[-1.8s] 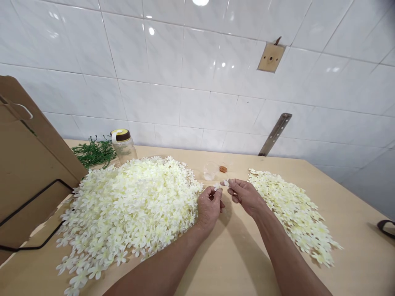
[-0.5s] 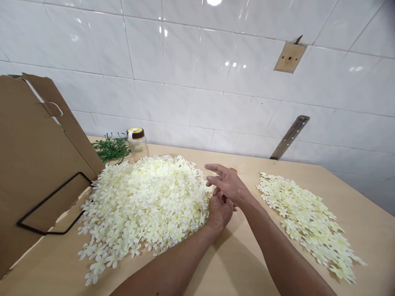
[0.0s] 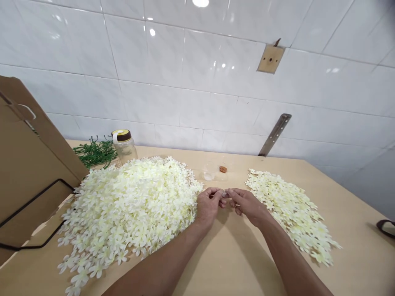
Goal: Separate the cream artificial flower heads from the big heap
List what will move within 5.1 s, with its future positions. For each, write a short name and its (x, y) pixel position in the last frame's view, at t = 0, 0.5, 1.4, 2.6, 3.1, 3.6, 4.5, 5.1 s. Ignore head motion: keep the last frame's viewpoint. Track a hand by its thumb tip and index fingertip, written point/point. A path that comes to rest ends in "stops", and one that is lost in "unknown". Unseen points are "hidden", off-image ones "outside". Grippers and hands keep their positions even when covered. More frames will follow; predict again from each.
cream artificial flower head: (224, 194) (225, 196) (228, 200) (226, 196) (219, 177) hidden hidden hidden
left hand: (223, 190)/(223, 193) (225, 191)/(224, 196) (227, 193)/(226, 198) (221, 191)/(221, 198) (228, 200)/(229, 205) (227, 204)/(229, 206) (230, 200)/(230, 205) (231, 199)/(230, 205)
right hand: (228, 190)/(227, 199) (226, 194)/(227, 201) (230, 192)/(234, 206) (232, 190)/(233, 203) (222, 173)/(225, 183) (199, 180)/(199, 178) (260, 202)/(258, 201) (256, 194)/(255, 192)

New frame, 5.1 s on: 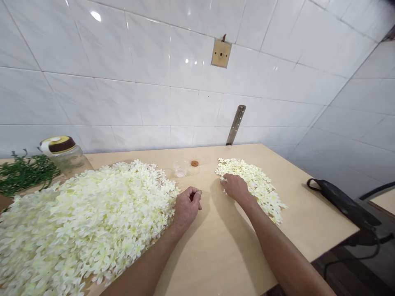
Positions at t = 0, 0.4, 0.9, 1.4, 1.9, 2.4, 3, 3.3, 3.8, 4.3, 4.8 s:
cream artificial flower head: hidden (216, 180) (195, 189) (197, 190) (198, 190) (198, 189) (197, 191) (197, 186) (199, 189) (198, 188) (198, 193)
left hand: (201, 192)/(200, 198) (201, 192)/(201, 197) (194, 186)/(193, 188) (196, 187)/(194, 189) (198, 186)/(196, 190) (196, 187)/(197, 194) (196, 186)/(197, 194) (197, 188)/(197, 194) (200, 191)/(202, 197) (198, 188)/(199, 197) (196, 186)/(195, 194)
right hand: (225, 181)/(224, 180) (216, 181)/(217, 181) (197, 192)/(197, 190) (198, 191)/(194, 192) (200, 191)/(196, 195) (197, 194)/(194, 186) (198, 192)/(199, 195) (200, 187)/(199, 181) (201, 188)/(198, 188) (201, 188)/(196, 189) (198, 192)/(196, 197)

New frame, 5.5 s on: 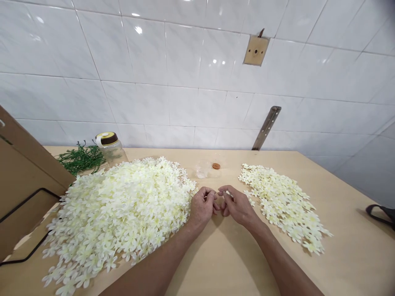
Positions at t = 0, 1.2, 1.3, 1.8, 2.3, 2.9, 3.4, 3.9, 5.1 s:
cream artificial flower head: (220, 193) (222, 195) (224, 198) (218, 194) (226, 193) (228, 190) (224, 192) stops
right hand: (223, 193)/(220, 193) (224, 189)/(223, 199) (223, 190)/(225, 203) (223, 191)/(218, 197) (230, 186)/(226, 196) (229, 186)/(228, 196) (222, 195)/(221, 189) (228, 189)/(226, 199) (228, 188)/(226, 198)

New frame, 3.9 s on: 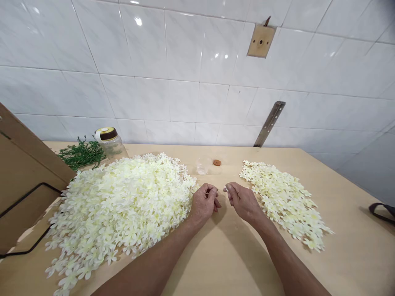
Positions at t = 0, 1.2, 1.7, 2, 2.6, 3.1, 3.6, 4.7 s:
right hand: (229, 185)/(226, 196) (229, 185)/(227, 195) (225, 191)/(225, 199) (223, 189)/(223, 194) (222, 191)/(220, 194) (224, 187)/(225, 195) (225, 186)/(225, 189) (221, 188)/(221, 192)

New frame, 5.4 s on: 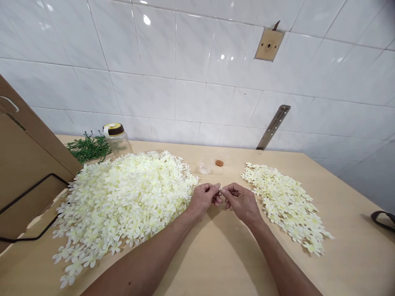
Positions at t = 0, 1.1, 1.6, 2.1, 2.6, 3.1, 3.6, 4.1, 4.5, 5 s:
cream artificial flower head: (220, 191) (220, 190) (221, 191) (223, 192) (222, 190) (222, 192) (221, 190) (216, 186) (218, 187) (214, 184)
cream artificial flower head: hidden hidden hidden hidden hidden hidden hidden (228, 186) (225, 193) (220, 203)
left hand: (221, 185)/(219, 194) (221, 184)/(220, 193) (222, 186)/(221, 193) (223, 189)/(221, 194) (221, 190)/(221, 194) (221, 189)/(220, 192) (218, 188)/(219, 191) (215, 183)/(214, 187) (218, 183)/(215, 187) (211, 180)/(209, 184)
right hand: (221, 189)/(223, 194) (223, 187)/(223, 193) (223, 187)/(222, 192) (226, 191)/(224, 194) (225, 189)/(224, 193) (224, 189)/(223, 194) (225, 188)/(224, 193) (229, 185)/(230, 191) (224, 189)/(225, 193) (225, 188)/(224, 190)

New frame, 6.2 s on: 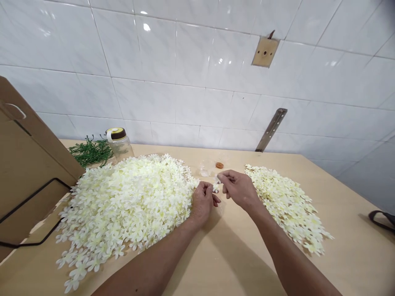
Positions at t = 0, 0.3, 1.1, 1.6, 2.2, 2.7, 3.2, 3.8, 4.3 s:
right hand: (218, 176)/(217, 179) (215, 181)/(218, 181) (218, 186)/(217, 189) (220, 184)/(218, 189) (218, 186)/(218, 190) (220, 184)/(221, 193) (214, 181)/(213, 181) (216, 187)/(218, 189) (220, 185)/(220, 191)

